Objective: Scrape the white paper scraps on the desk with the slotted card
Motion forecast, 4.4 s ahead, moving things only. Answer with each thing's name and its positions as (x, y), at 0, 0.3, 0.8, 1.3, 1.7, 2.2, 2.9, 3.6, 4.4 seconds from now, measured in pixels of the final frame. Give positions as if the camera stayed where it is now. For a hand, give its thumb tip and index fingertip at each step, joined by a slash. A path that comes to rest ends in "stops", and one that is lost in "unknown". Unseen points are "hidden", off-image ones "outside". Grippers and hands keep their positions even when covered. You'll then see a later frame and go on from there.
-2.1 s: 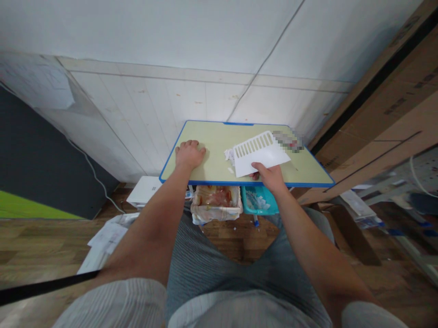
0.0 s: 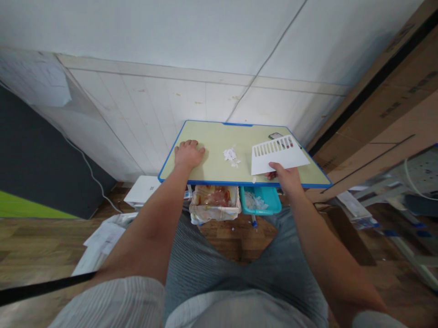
white slotted plastic card: (278, 155) (277, 159) (263, 147) (266, 148) (275, 153) (277, 150) (278, 157) (281, 150) (277, 157)
right hand: (267, 164)/(270, 165) (269, 166)/(272, 166) (251, 153)/(255, 158) (256, 156)/(258, 160) (266, 160)/(270, 163) (266, 158)/(269, 161) (272, 164)/(276, 167) (269, 156)/(273, 160) (270, 163)/(273, 164)

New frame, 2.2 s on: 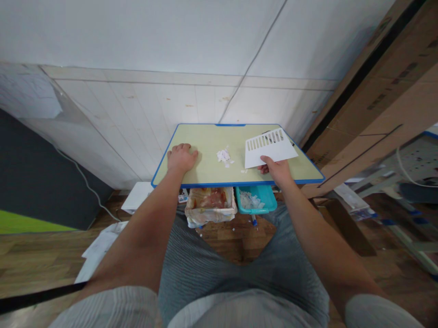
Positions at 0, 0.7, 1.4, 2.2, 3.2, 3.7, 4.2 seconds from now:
white slotted plastic card: (269, 149) (271, 155) (273, 148) (270, 155) (267, 155) (249, 156) (252, 146)
right hand: (259, 157)/(262, 159) (265, 162)/(269, 165) (262, 155)/(266, 158) (263, 162)/(267, 162) (255, 161)/(259, 165) (238, 166)/(243, 170) (243, 152)/(247, 156)

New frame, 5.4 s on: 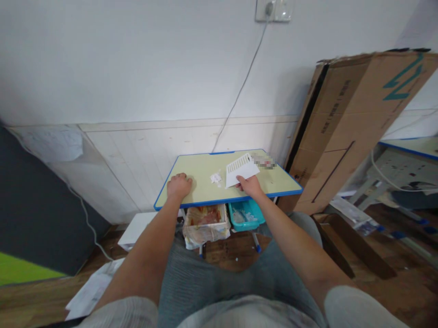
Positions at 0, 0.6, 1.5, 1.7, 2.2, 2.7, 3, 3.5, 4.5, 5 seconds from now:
white slotted plastic card: (242, 169) (251, 172) (238, 167) (235, 168) (236, 169) (241, 171) (243, 175) (238, 167) (235, 166) (235, 168)
right hand: (235, 177)/(237, 180) (246, 178)/(249, 181) (229, 173)/(234, 174) (228, 175)/(233, 177) (231, 178)/(234, 179) (240, 178)/(241, 177) (244, 178)/(246, 176) (232, 176)/(234, 176) (228, 174)/(231, 175) (230, 176)/(231, 178)

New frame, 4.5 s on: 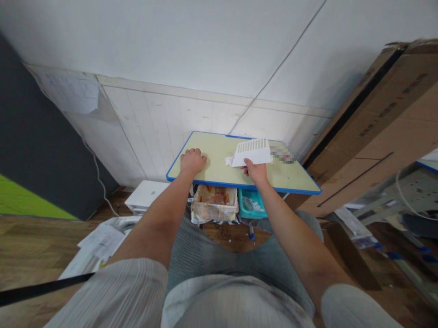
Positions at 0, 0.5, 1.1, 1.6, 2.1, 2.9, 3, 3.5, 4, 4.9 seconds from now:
white slotted plastic card: (252, 153) (252, 155) (248, 156) (243, 158) (260, 157) (249, 155) (249, 155) (247, 157) (247, 157) (262, 155)
right hand: (243, 159)/(245, 161) (244, 162)/(245, 164) (240, 164)/(243, 167) (234, 166)/(240, 168) (250, 161)/(253, 163) (240, 162)/(243, 164) (240, 162)/(244, 164) (239, 165)/(243, 165) (239, 165)/(244, 166) (249, 160)/(251, 161)

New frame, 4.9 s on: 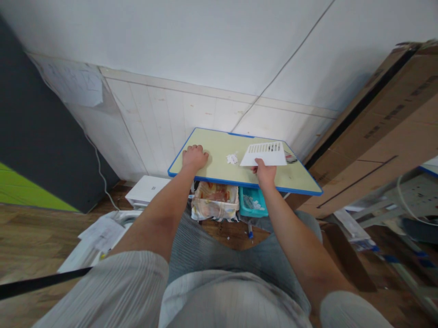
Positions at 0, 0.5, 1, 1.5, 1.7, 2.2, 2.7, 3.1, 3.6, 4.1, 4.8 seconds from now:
white slotted plastic card: (264, 154) (260, 156) (251, 158) (248, 159) (252, 155) (248, 154) (249, 158) (248, 159) (265, 151) (259, 153) (268, 155)
right hand: (251, 158)/(253, 160) (251, 162)/(252, 164) (245, 166)/(247, 167) (242, 166)/(246, 166) (243, 162)/(248, 165) (244, 165)/(245, 168) (247, 167)/(248, 167) (248, 168)/(248, 169) (256, 158)/(259, 157) (253, 162)/(255, 160) (260, 164)/(262, 161)

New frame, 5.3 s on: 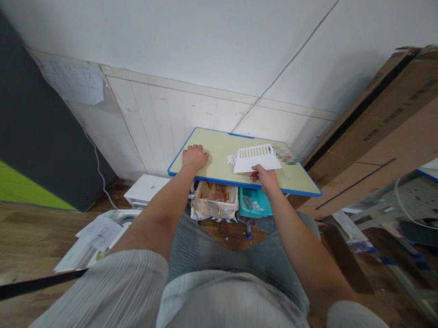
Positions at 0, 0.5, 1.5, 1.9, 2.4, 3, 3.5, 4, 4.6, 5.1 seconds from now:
white slotted plastic card: (257, 159) (263, 158) (252, 160) (249, 161) (266, 153) (265, 157) (266, 156) (266, 157) (262, 164) (262, 168)
left hand: (206, 153)/(202, 152) (205, 153)/(202, 151) (206, 153)/(201, 151) (206, 153)/(201, 151) (206, 150)/(204, 148) (217, 146)/(218, 143) (216, 146)/(218, 144) (219, 146)/(219, 145) (219, 147)/(220, 145) (222, 146)/(226, 143)
right hand: (250, 169)/(252, 168) (253, 166)/(255, 169) (246, 170)/(248, 173) (245, 170)/(248, 174) (257, 161)/(259, 161) (255, 165)/(255, 176) (256, 163)/(255, 175) (257, 165)/(256, 174) (253, 176)/(253, 181) (252, 184)/(253, 185)

